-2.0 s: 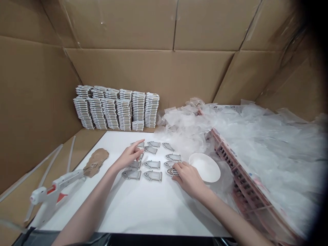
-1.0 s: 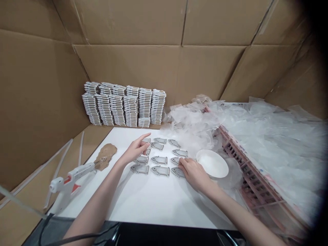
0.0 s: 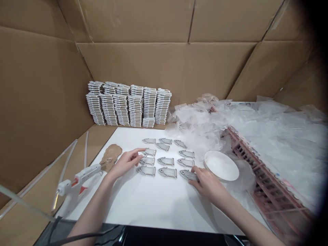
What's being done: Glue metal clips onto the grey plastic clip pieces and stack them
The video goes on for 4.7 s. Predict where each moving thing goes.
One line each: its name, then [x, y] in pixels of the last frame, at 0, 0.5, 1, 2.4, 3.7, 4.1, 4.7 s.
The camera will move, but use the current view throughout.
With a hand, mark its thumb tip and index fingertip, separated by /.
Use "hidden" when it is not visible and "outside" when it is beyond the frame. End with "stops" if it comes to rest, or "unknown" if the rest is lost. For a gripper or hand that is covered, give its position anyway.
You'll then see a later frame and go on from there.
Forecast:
grey fish-shaped clip pieces: [189, 176] [167, 171] [166, 170] [141, 169] [146, 115] stops
left hand: [143, 155]/[147, 149] [141, 155]/[145, 150] [139, 155]/[144, 149] [132, 150]/[137, 143] [127, 145]/[132, 141] stops
right hand: [193, 179]/[193, 174] [170, 174]/[171, 172] [170, 175]/[172, 173] [149, 175]/[151, 171] [149, 119]/[152, 117] stops

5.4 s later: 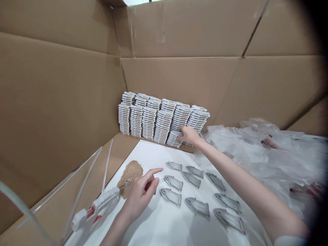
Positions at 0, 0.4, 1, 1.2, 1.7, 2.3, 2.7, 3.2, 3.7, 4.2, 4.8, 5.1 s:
grey fish-shaped clip pieces: [171, 196] [171, 196] [171, 196] [171, 196] [171, 196] [172, 197] [177, 198] [201, 208] [208, 205] [233, 216] stops
right hand: [178, 138]/[180, 133] [179, 138]/[180, 131] [175, 140]/[176, 133] [175, 140]/[176, 134] [179, 140]/[183, 135] [173, 204]/[177, 195] [183, 205]/[184, 196] [208, 215]/[206, 206] [215, 214]/[214, 208] [240, 224]/[242, 223] [242, 228]/[243, 226] [245, 232]/[245, 230]

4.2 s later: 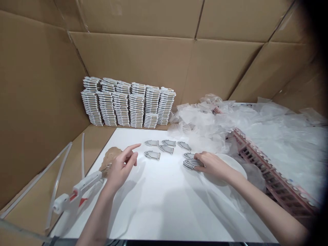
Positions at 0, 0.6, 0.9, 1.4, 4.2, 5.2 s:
grey fish-shaped clip pieces: [193, 163] [193, 164] [192, 164] [181, 183] [150, 109] [151, 109]
left hand: [137, 153]/[140, 145] [137, 154]/[140, 146] [137, 153]/[140, 146] [168, 165]/[182, 152] unknown
right hand: [196, 166]/[198, 165] [198, 168]/[198, 167] [199, 169]/[199, 168] [194, 187]/[191, 183] [154, 115]/[155, 110] [152, 144]/[156, 141]

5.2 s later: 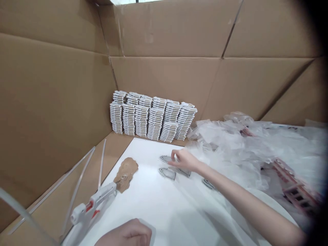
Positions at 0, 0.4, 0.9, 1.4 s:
grey fish-shaped clip pieces: [168, 174] [169, 175] [184, 165] [190, 167]
right hand: [169, 161]/[174, 159] [172, 177]/[175, 173] [186, 171]/[190, 168] [193, 173]/[195, 170]

